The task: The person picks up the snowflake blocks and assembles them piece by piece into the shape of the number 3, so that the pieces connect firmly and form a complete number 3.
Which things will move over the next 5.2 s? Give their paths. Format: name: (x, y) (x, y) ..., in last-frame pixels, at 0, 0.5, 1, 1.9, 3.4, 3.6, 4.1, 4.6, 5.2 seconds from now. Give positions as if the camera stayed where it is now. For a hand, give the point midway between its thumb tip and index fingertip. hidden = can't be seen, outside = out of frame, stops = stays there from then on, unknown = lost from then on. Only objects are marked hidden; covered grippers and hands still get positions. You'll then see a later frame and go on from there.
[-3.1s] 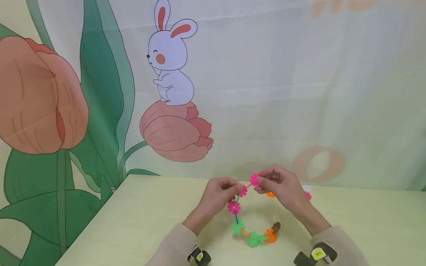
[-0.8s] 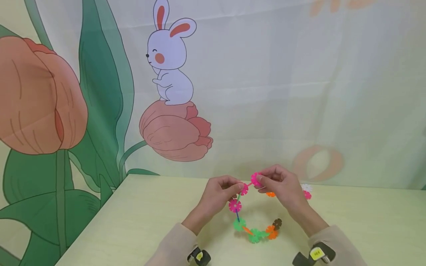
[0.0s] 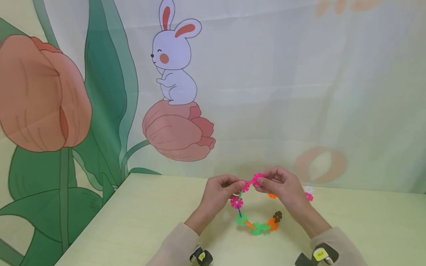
curved chain of multicolored snowflake blocks: (242, 219) (241, 213) (239, 212) (241, 214) (242, 215) (241, 214) (239, 214) (236, 214) (234, 214)
pink snowflake block: (258, 179) (261, 178) (260, 176) (264, 183) (269, 191) (269, 190) (268, 186) (270, 192) (270, 196)
pink snowflake block: hidden hidden (284, 196) (284, 196) (254, 179) stops
right hand: (256, 175) (258, 174) (261, 173) (277, 188) (252, 175) (251, 176) (253, 172) (249, 170) (249, 171)

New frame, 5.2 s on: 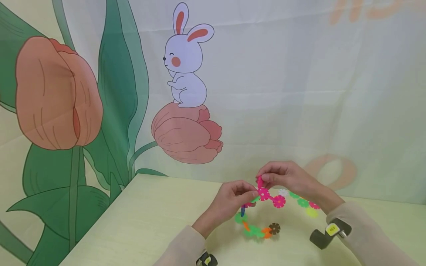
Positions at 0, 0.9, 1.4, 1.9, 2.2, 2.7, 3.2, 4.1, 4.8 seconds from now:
right hand: (257, 176) (252, 177) (253, 178) (258, 181) (257, 184) (258, 185) (258, 185) (257, 183) (276, 176)

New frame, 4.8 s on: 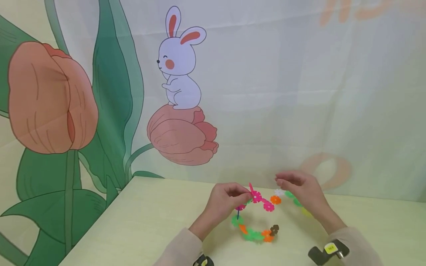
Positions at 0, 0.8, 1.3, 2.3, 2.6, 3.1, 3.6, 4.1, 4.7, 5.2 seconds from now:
pink snowflake block: (252, 188) (248, 183) (241, 178) stops
orange snowflake block: (276, 199) (277, 199) (274, 191) (268, 186) (266, 186) (266, 186) (269, 183) (266, 190) (268, 186) (267, 185)
left hand: (249, 192) (247, 188) (241, 182) stops
right hand: (271, 176) (270, 196) (272, 186) (267, 182) (266, 183) (265, 183) (267, 180) (262, 182) stops

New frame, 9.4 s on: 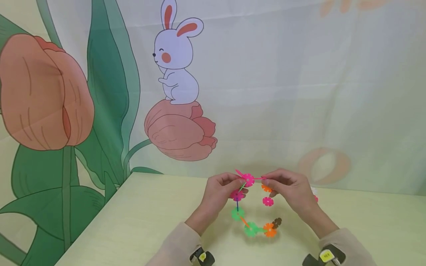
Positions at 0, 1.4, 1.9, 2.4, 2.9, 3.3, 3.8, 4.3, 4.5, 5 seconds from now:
curved chain of multicolored snowflake blocks: (238, 214) (236, 211) (236, 211) (235, 211) (234, 212) (232, 210) (230, 209) (229, 213) (223, 212) (223, 215)
pink snowflake block: (239, 174) (238, 171) (238, 171) (238, 173) (238, 174) (238, 172) (240, 174) (242, 175) (246, 178) (249, 182)
orange snowflake block: (266, 188) (269, 179) (267, 176) (265, 178) (264, 179) (262, 179) (265, 183) (264, 188) (265, 196) (265, 205)
right hand: (260, 177) (264, 170) (264, 171) (263, 173) (262, 174) (261, 172) (274, 164) (279, 171) (279, 179) (265, 195)

